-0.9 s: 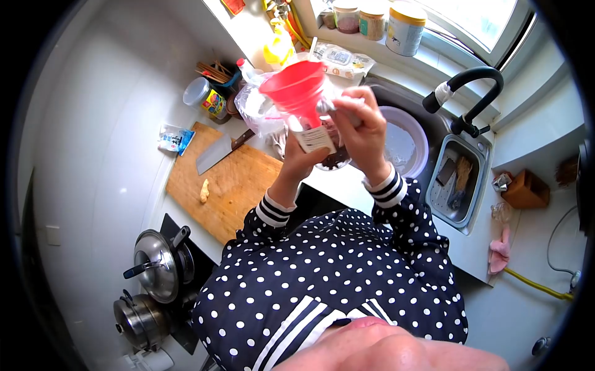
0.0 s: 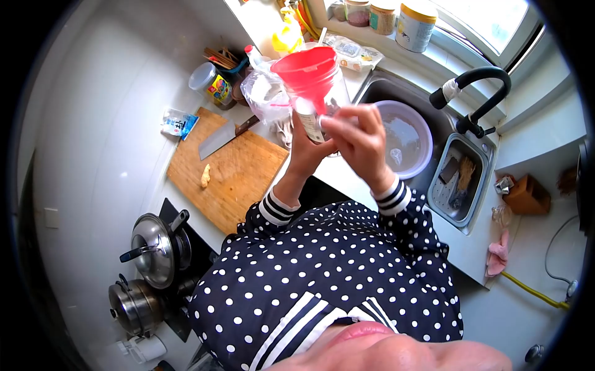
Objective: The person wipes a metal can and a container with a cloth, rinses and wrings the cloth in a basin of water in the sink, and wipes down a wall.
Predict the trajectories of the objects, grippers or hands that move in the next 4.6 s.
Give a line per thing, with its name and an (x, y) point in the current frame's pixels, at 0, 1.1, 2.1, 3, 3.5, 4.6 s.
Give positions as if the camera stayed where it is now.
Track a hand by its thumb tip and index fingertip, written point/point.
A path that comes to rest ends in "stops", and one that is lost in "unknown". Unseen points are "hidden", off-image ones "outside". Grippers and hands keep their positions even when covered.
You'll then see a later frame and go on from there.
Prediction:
clear plastic jar with red funnel top: (313, 95) (318, 92) (318, 107) (338, 108) (384, 106) (348, 84)
small white cloth: (333, 119) (338, 104) (355, 105) (371, 121) (416, 113) (375, 92)
left hand: (344, 140)/(316, 101) (344, 142)/(335, 102) (323, 157)/(338, 112) (332, 128)/(342, 101) (387, 129)/(385, 107) (330, 85)/(345, 72)
right hand: (333, 127)/(329, 117) (337, 114)/(336, 102) (334, 146)/(359, 95) (350, 162)/(373, 124) (405, 134)/(412, 112) (380, 95)/(370, 94)

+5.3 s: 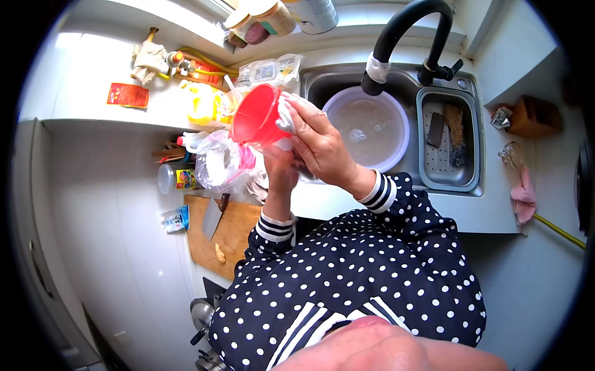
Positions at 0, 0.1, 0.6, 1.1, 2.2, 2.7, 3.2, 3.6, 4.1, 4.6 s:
clear plastic jar with red funnel top: (271, 129) (269, 107) outside stops
small white cloth: (285, 113) (306, 117) (390, 160) (401, 163) hidden (496, 9) hidden hidden hidden hidden
left hand: (282, 149)/(274, 123) (282, 124)/(268, 102) (375, 5)/outside (368, 16)/outside (367, 161)/(367, 153) (376, 162)/(376, 156) (391, 154)/(391, 148) (392, 156)/(392, 150) (392, 165)/(393, 159) (399, 146)/(401, 140)
right hand: (295, 139)/(290, 109) (314, 137)/(310, 114) (394, 165)/(392, 154) (405, 167)/(405, 157) unknown

